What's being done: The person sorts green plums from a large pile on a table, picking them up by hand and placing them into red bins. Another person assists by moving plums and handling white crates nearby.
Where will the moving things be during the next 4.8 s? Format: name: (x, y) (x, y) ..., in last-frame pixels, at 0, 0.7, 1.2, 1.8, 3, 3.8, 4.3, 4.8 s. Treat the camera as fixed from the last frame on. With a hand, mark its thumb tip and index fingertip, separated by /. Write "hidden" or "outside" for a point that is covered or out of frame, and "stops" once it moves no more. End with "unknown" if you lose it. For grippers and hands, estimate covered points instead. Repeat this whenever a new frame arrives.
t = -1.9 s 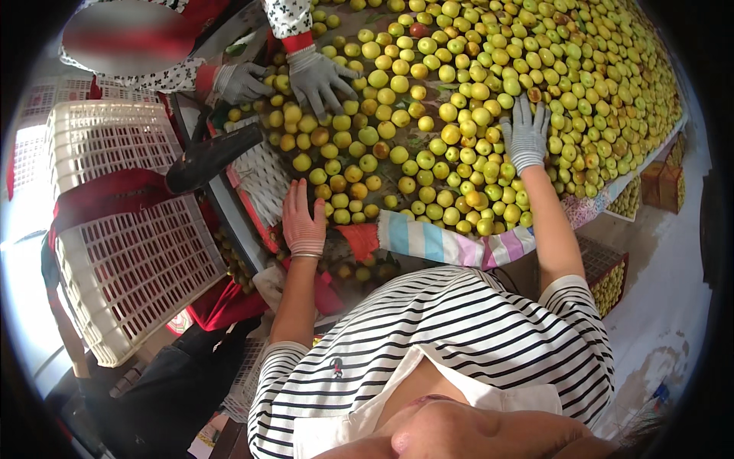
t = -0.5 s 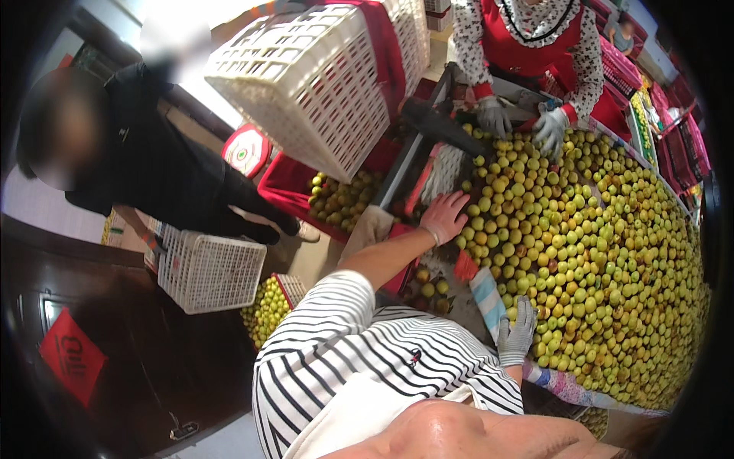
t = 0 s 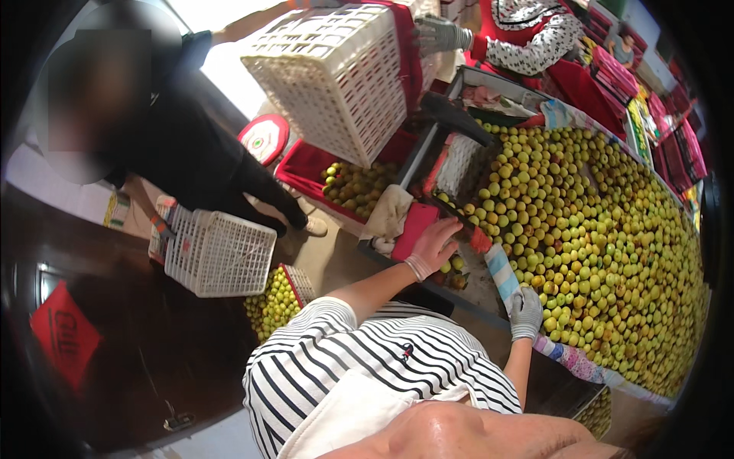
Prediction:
left hand: (454, 244)/(459, 224) (400, 266)/(405, 247) (471, 209)/(477, 194) (469, 197)/(464, 183) (468, 201)/(464, 191) (466, 199)/(462, 191) (466, 197)/(461, 188) (469, 191)/(460, 179)
right hand: (518, 296)/(524, 290) (519, 294)/(522, 291) (528, 294)/(530, 293) (533, 301)/(538, 285) (455, 114)/(447, 117) (536, 333)/(541, 306) (499, 265)/(500, 238) (562, 177)/(570, 167)

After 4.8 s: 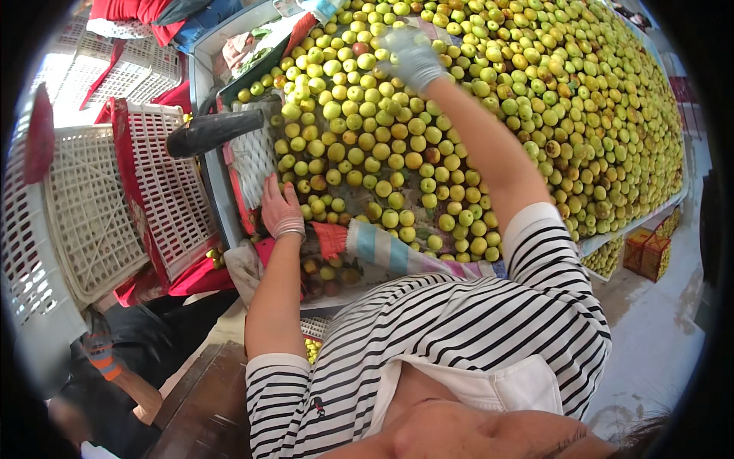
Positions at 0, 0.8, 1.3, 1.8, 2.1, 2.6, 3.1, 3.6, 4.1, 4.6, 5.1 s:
right hand: (379, 61)/(381, 40) (347, 110)/(357, 79) (322, 206)/(307, 189) (425, 96)/(431, 79) (392, 141)/(402, 136) (521, 141)/(528, 135) (496, 147)/(493, 145) (399, 133)/(395, 120) (381, 134)/(380, 118) (468, 120)/(450, 127) (576, 132)/(562, 124)

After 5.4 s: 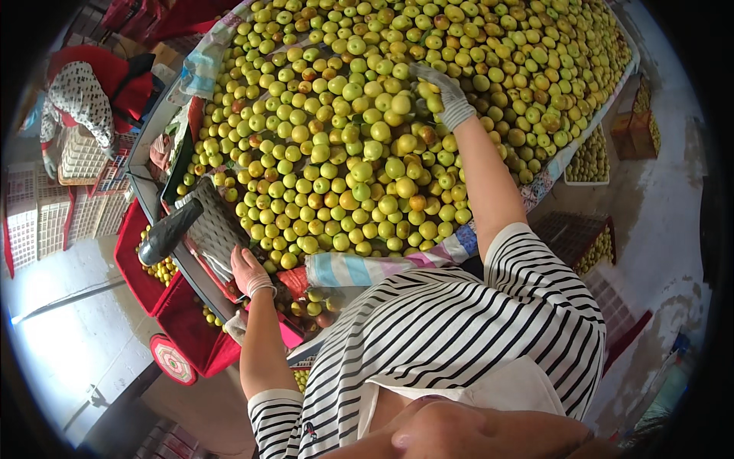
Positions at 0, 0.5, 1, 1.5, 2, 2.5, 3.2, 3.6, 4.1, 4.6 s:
handful of green plums: hidden hidden hidden hidden (365, 153) (309, 223) (303, 209) (219, 241) (129, 286) hidden
left hand: (244, 249)/(236, 246) (245, 254)/(238, 251) (250, 255)/(241, 251) (245, 256)/(236, 249) (334, 116)/(339, 110) (281, 208)/(304, 187) (270, 203)/(294, 181) (196, 255)/(200, 225) (132, 325)/(130, 309) (258, 255)/(236, 244)
right hand: (426, 70)/(412, 69) (314, 65)/(314, 71) (376, 21)/(381, 22) (373, 24)/(377, 19) (350, 143)/(353, 133) (304, 231)/(293, 209) (334, 152)/(332, 127) (354, 150)/(349, 132) (349, 150)/(346, 131) (347, 154)/(344, 135)

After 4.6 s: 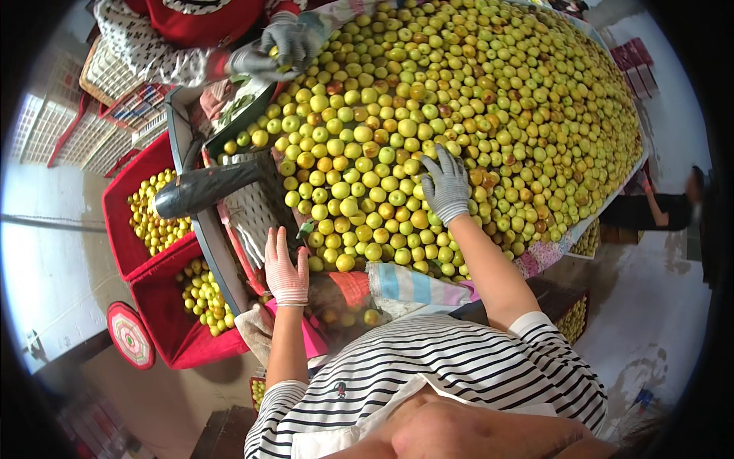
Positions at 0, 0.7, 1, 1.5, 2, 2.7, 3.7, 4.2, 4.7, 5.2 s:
left hand: (302, 247)/(279, 228) (303, 243)/(281, 225) (302, 238)/(281, 221) (303, 237)/(286, 220) (303, 235)/(287, 219) (301, 237)/(286, 222) (302, 242)/(286, 226) (346, 242)/(331, 205) (315, 207)/(316, 195) (270, 192)/(272, 180)
right hand: (425, 175)/(425, 157) (355, 225)/(358, 194) (348, 251)/(337, 228) (476, 205)/(486, 188) (363, 203)/(382, 174) (397, 178)/(399, 178) (413, 167)/(412, 169) (434, 158)/(440, 123) (330, 217)/(326, 196) (409, 102)/(418, 82)

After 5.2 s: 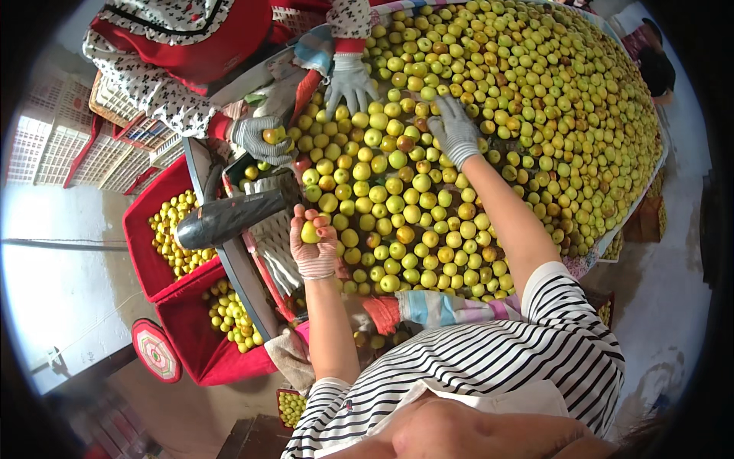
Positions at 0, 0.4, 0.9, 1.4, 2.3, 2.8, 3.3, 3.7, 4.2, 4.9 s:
right hand: (431, 119)/(439, 97) (410, 137)/(409, 117) (410, 145)/(416, 138) (238, 232)/(217, 197) (358, 231)/(358, 194) (437, 290)/(417, 269) (364, 243)/(357, 225) (422, 233)/(431, 221) (581, 200)/(584, 189) (519, 227)/(524, 195)

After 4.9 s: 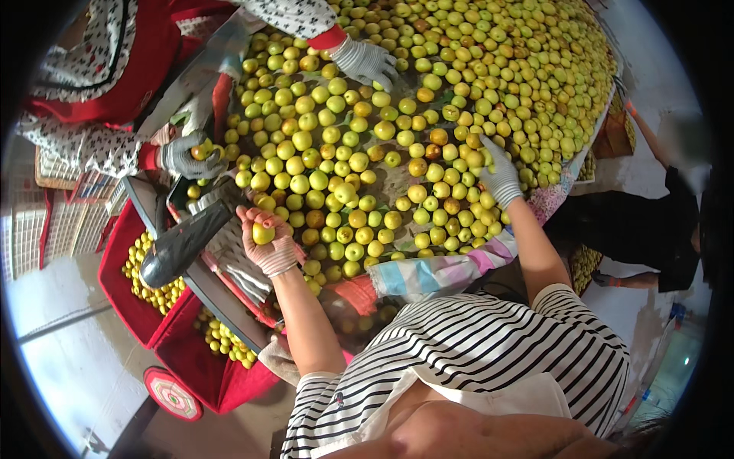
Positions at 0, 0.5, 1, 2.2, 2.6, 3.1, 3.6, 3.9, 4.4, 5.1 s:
green plum: (264, 232) (264, 231) (264, 230) (274, 225) (267, 228) (268, 231) (268, 282) (274, 269) (274, 272) hidden
green plum: hidden hidden (344, 124) (158, 243) hidden hidden hidden hidden hidden hidden
left hand: (245, 225)/(239, 210) (248, 223)/(240, 208) (248, 223)/(241, 209) (257, 219)/(256, 202) (250, 219)/(242, 206) (246, 224)/(244, 204) (279, 274)/(264, 264) (286, 262)/(272, 259) (286, 262)/(272, 260) (273, 256)/(265, 256)
right hand: (484, 170)/(482, 136) (377, 136)/(364, 131) (337, 132)/(339, 119) (192, 255)/(169, 224) (308, 117)/(303, 93) (324, 160)/(323, 124) (358, 248)/(340, 221) (390, 244)/(363, 228) (346, 261)/(324, 232) (422, 182)/(412, 168)

